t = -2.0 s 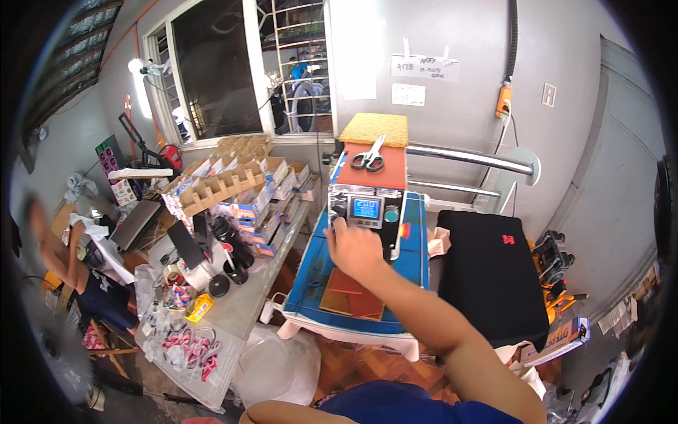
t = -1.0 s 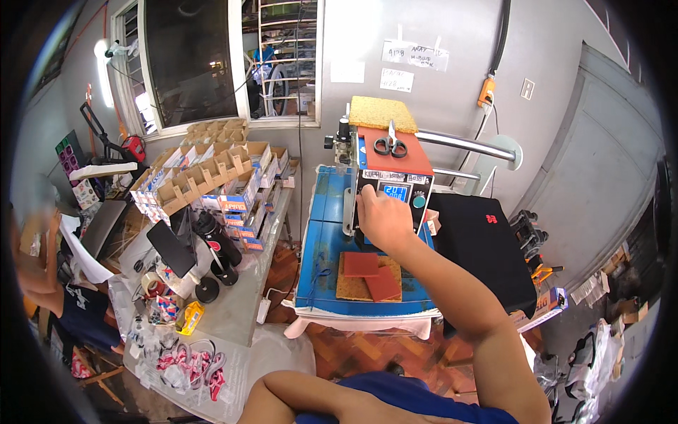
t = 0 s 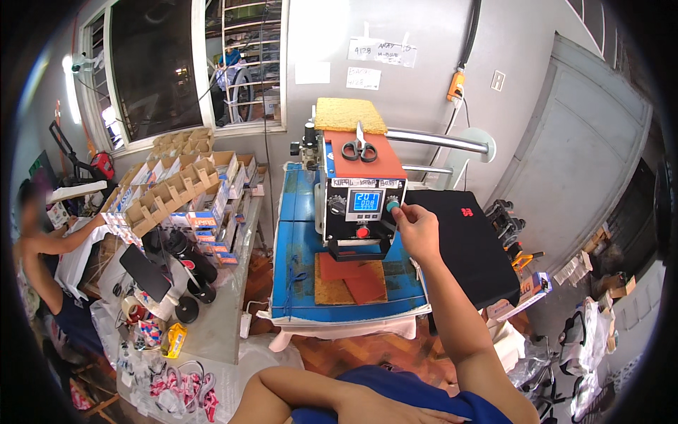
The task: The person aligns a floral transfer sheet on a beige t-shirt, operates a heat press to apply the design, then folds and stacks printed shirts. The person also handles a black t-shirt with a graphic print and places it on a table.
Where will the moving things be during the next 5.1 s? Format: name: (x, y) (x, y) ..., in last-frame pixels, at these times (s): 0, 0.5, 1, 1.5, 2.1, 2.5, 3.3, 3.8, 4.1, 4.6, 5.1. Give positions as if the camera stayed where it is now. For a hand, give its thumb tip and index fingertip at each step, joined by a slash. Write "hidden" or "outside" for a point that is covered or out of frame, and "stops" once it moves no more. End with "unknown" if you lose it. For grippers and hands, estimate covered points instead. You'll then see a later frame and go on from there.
black Nekojira cat print t-shirt: (468, 246) (468, 246) (491, 243) (505, 300) (518, 338) (486, 365) (500, 299) (518, 205) (471, 234) (468, 233) (469, 228)
left hand: outside outside/(503, 412) (466, 331)/(464, 327) (476, 265)/(479, 265) (474, 343)/(475, 322) (445, 366)/(452, 353) (461, 314)/(457, 309) (429, 178)/(427, 169) (396, 188)/(392, 188) (424, 197)/(422, 188) (406, 224)/(401, 222)
right hand: (395, 209)/(401, 211) (417, 221)/(414, 230) (465, 257)/(463, 259) (585, 301)/(581, 302) (502, 359)/(486, 350) (503, 375)/(495, 363) (522, 306)/(518, 302) (534, 180)/(534, 183) (488, 188)/(486, 190) (460, 195)/(462, 189) (486, 217)/(484, 222)

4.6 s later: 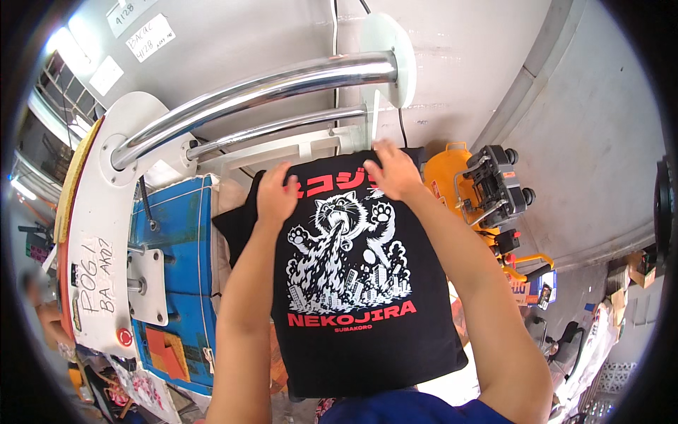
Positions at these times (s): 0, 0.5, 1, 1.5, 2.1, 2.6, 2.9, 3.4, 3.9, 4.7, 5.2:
heat press head with blue platen: (138, 270) (138, 270) (138, 270) (138, 270) (138, 270) (138, 270) (138, 270) (138, 270) (135, 269) (228, 278) (343, 238)
black Nekojira cat print t-shirt: (352, 270) (343, 269) (344, 297) (347, 294) (353, 266) (347, 273) (337, 293) (313, 345) stops
left hand: (293, 177)/(288, 161) (247, 244)/(246, 237) (270, 332)/(277, 325) (280, 333)/(277, 330) (322, 190)/(316, 171) (273, 222)/(264, 204) (278, 273)/(272, 258) (278, 398)/(283, 396) outside (253, 397)/(256, 395) (224, 389)/(225, 390)
right hand: (374, 161)/(385, 141) (438, 198)/(438, 202) (464, 316)/(456, 315) (447, 313)/(441, 314) (346, 187)/(355, 165) (416, 178)/(421, 173) (430, 198)/(435, 201) (154, 380)/(145, 378) (137, 351)/(127, 337) (213, 391)/(230, 397) (388, 349)/(444, 338)

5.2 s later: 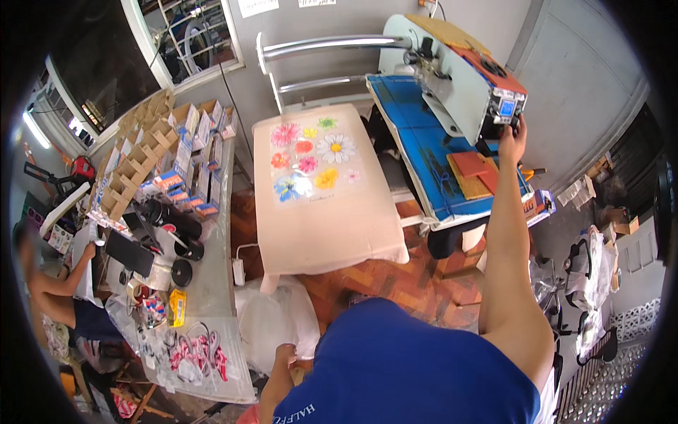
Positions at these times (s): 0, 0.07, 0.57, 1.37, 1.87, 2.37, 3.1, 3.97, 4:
beige t-shirt with floral transfer: (320, 191) (320, 191) (279, 285) (282, 248) (321, 222) outside hidden outside outside
left hand: (296, 349)/(298, 350) (293, 341)/(294, 341) (249, 287)/(262, 273) (228, 299)/(229, 294) (236, 294)/(239, 281) unknown
right hand: (502, 124)/(515, 116) (506, 124)/(519, 115) (503, 105)/(507, 102) (406, 236)/(408, 237) (323, 172)/(318, 177) unknown

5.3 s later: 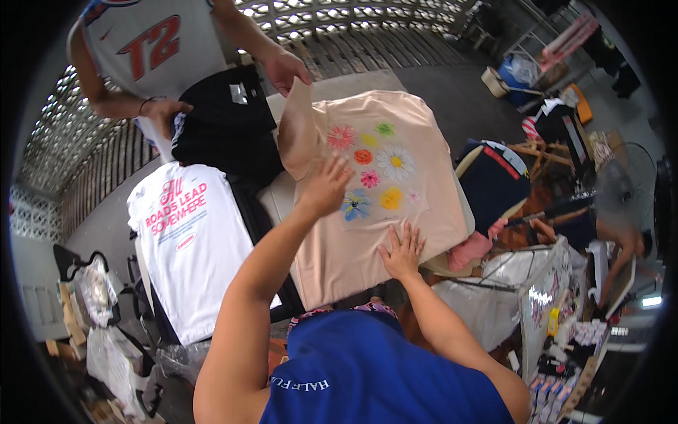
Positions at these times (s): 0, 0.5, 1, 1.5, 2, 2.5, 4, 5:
beige t-shirt with floral transfer: (371, 196) (367, 196) (386, 182) (399, 174) (393, 178) (380, 179) (349, 190) (349, 190)
black t-shirt with red kanji and white figure print: (222, 125) (222, 125) (222, 125) (222, 125) (222, 125) (222, 125) (176, 188) (199, 179)
left hand: (341, 187)/(348, 169) (301, 208)/(285, 185) (337, 272)/(335, 253) (369, 256)/(366, 233) (359, 259)/(353, 238) (344, 234)/(336, 220) (165, 195)/(170, 178) (174, 192)/(167, 194)
right hand: (382, 249)/(394, 227) (421, 248)/(426, 241) (439, 150)/(437, 157) (434, 124)/(437, 121) (424, 204)/(431, 187) (418, 175)/(422, 160) (340, 264)/(345, 251) (280, 287)/(282, 279)

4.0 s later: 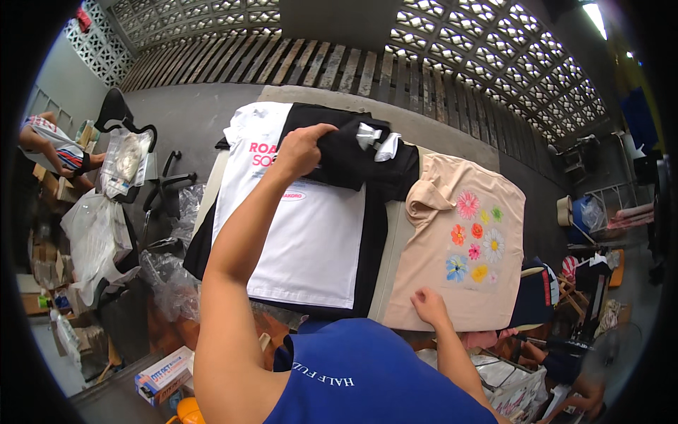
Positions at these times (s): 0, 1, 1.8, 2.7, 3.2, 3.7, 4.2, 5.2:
black t-shirt with purple Tsushima print: hidden (295, 234) (295, 234) (290, 238) (274, 244) (238, 264) (334, 147) (261, 55)
black t-shirt with red kanji and white figure print: (334, 148) (328, 145) (467, 155) (437, 265) stops
left hand: (315, 145)/(332, 133) (295, 139)/(283, 134) (473, 137)/(463, 131) (268, 294)/(279, 288) (278, 314)/(277, 302) (154, 233)/(162, 223) (257, 8)/outside unknown
right hand: (412, 301)/(420, 292) (357, 294)/(360, 287) (392, 266)/(390, 260) (323, 256)/(322, 252) (292, 306)/(295, 290) (355, 256)/(347, 231) (355, 10)/outside unknown

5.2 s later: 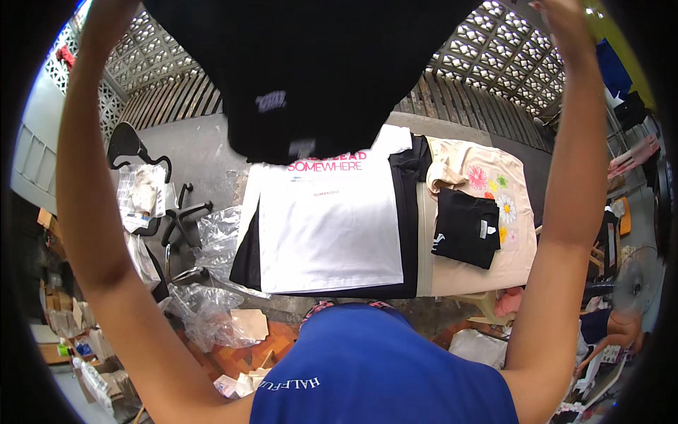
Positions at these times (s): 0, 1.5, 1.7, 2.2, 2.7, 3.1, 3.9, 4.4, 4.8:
black t-shirt with purple Tsushima print: (312, 64) (347, 185) stops
black t-shirt with red kanji and white figure print: (466, 228) (388, 188) (345, 231) (372, 255) (359, 254) (388, 256) (347, 115) (319, 39) (382, 121)
left hand: outside (332, 158)/(336, 156) (314, 214)/(303, 212) (332, 306)/(340, 312) (351, 283)/(348, 264) (357, 250)/(356, 235) unknown
right hand: outside (399, 281)/(406, 285) (381, 284)/(384, 282) (447, 206)/(439, 213) (389, 277)/(384, 261) (416, 258)/(439, 245) unknown

